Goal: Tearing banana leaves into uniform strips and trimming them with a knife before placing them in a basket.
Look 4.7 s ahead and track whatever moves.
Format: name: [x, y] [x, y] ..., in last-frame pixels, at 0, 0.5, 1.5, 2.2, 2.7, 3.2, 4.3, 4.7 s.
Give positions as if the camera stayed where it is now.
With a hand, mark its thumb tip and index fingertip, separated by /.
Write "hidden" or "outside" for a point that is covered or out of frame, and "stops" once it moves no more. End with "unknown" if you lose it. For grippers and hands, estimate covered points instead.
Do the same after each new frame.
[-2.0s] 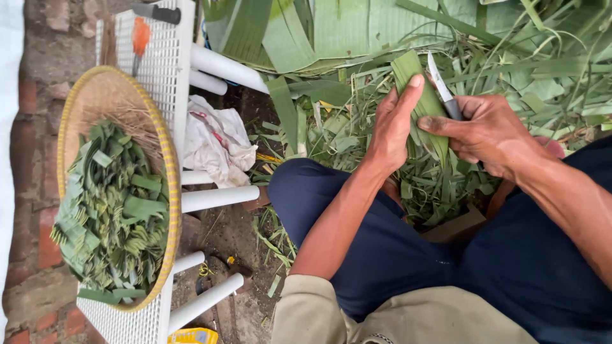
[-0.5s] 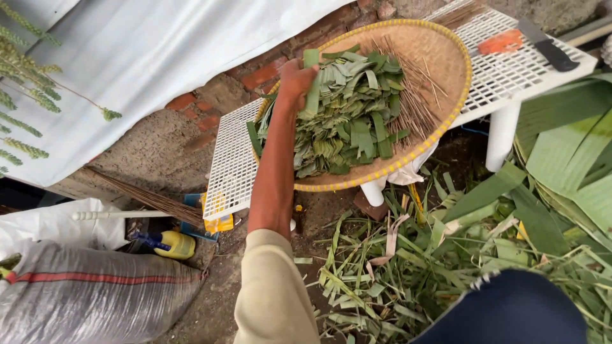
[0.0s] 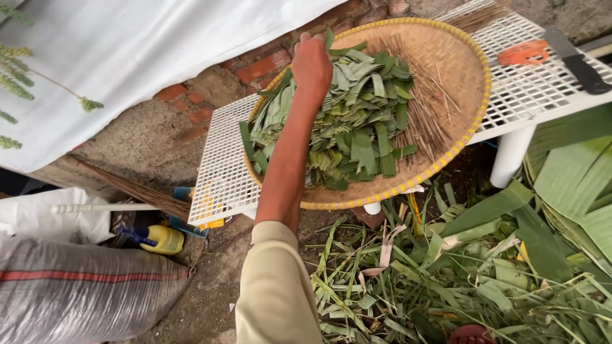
left hand: [319, 54]/[318, 45] [313, 51]/[304, 48] outside outside outside outside outside outside

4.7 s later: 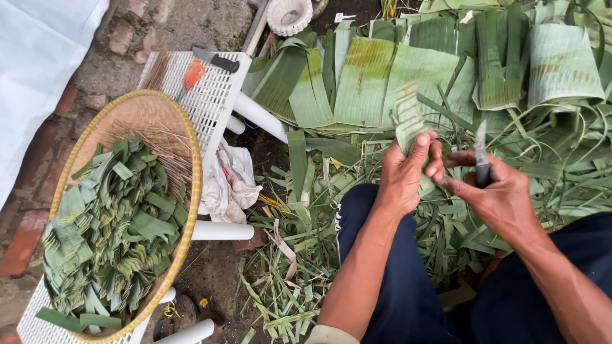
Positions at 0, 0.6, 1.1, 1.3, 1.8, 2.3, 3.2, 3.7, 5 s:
small black-handled paring knife: [481, 157] [489, 156] [490, 151] [488, 150] [507, 146] [516, 142] [512, 147] [523, 142] [477, 156]
stack of banana leaf strips: [412, 136] [453, 165] [458, 170] [456, 169] [444, 169] [450, 168] [452, 168] [435, 155] [433, 153]
left hand: [424, 138]/[433, 135] [441, 147]/[470, 168] [449, 147]/[471, 181] [446, 146]/[480, 167] [440, 154]/[454, 161] [451, 166]/[456, 177] [456, 181]/[462, 179] [441, 167]/[440, 165] [441, 164]/[441, 163]
right hand: [444, 183]/[449, 163] [463, 181]/[464, 151] [468, 181]/[465, 155] [466, 182]/[467, 167] [476, 175]/[482, 168] [486, 168]/[485, 160] [487, 170]/[485, 146] [480, 170]/[498, 153] [467, 180]/[470, 161]

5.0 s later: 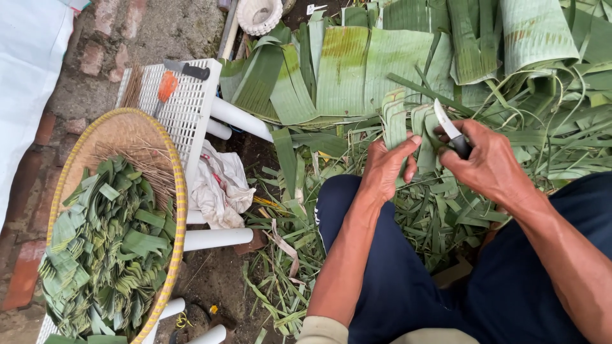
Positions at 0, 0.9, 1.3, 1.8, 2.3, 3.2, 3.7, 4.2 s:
small black-handled paring knife: [451, 129] [449, 129] [480, 124] [449, 131] [457, 126] [473, 113] [457, 121] [452, 125]
stack of banana leaf strips: [407, 132] [408, 131] [396, 129] [396, 125] [399, 119] [416, 126] [425, 132] [423, 133]
left hand: [417, 143]/[417, 141] [420, 143]/[420, 142] [406, 136]/[405, 134] [407, 135]/[406, 131] [410, 130]/[408, 127] [418, 141]/[423, 140] [418, 148]/[420, 141] [416, 149]/[417, 145]
right hand: [444, 155]/[445, 135] [437, 160]/[452, 138] [462, 149]/[466, 146] [428, 158]/[429, 165] [431, 154]/[437, 158] [440, 140]/[448, 144] [438, 147]/[454, 160] [438, 150]/[457, 161]

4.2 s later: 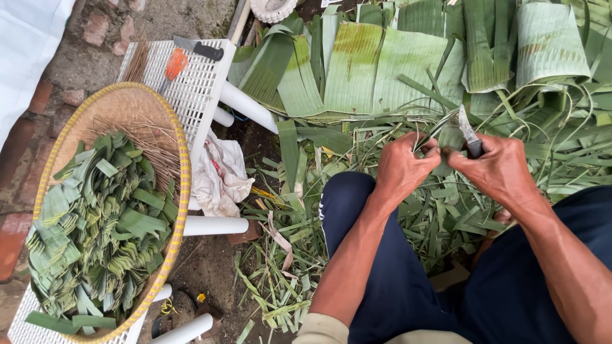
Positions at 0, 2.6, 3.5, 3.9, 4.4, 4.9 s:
small black-handled paring knife: [470, 134] [403, 146] [470, 179] [512, 199] [508, 184] [499, 186]
stack of banana leaf strips: [440, 139] [138, 252] [430, 190] [393, 169] [411, 151] [400, 155]
left hand: [432, 154]/[433, 150] [91, 251]/[137, 245] [386, 148]/[422, 165] [374, 149]/[411, 168] [384, 170]/[412, 126] [384, 164]/[400, 144]
right hand: [453, 157]/[471, 170] [405, 170]/[389, 171] [495, 257]/[464, 238] [458, 210]/[455, 199] [454, 198]/[451, 194] [444, 199]/[442, 195]

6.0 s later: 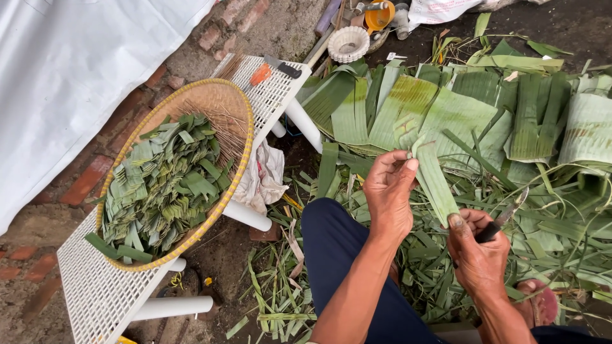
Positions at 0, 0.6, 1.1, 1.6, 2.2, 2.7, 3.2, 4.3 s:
small black-handled paring knife: [503, 217] [490, 219] [463, 221] [505, 221] [497, 234] [466, 217] [469, 225] [549, 201]
stack of banana leaf strips: [428, 172] [420, 172] [414, 172] [452, 210] [452, 224] [439, 234] [453, 232] [474, 233]
left hand: [413, 166]/[407, 154] [429, 172]/[431, 149] [423, 163]/[431, 159] [469, 204]/[483, 212] [472, 219]/[479, 231] [469, 213]/[471, 234] [471, 223]/[472, 245] [444, 185]/[494, 197]
right hand: [455, 220]/[456, 218] [444, 222]/[446, 220] [428, 225]/[429, 225] [519, 223]/[484, 197] [504, 235]/[485, 209] [489, 247]/[474, 206] [488, 246]/[490, 203] [511, 216]/[511, 210]

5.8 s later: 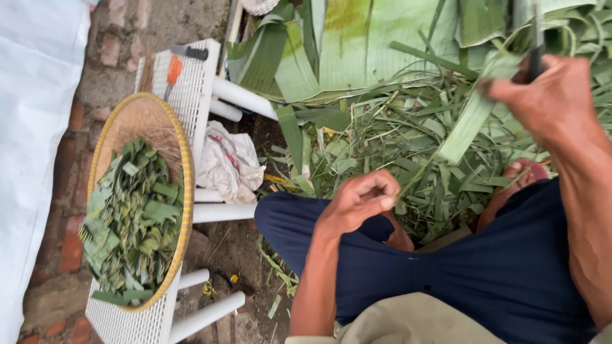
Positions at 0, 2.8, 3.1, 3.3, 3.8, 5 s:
small black-handled paring knife: [535, 46] [418, 90] [469, 71] [480, 92] outside [207, 98]
right hand: [486, 90]/[508, 95] [413, 105]/[412, 108] [463, 91]/[458, 92] [479, 108]/[487, 114] outside [225, 103]/[213, 92]

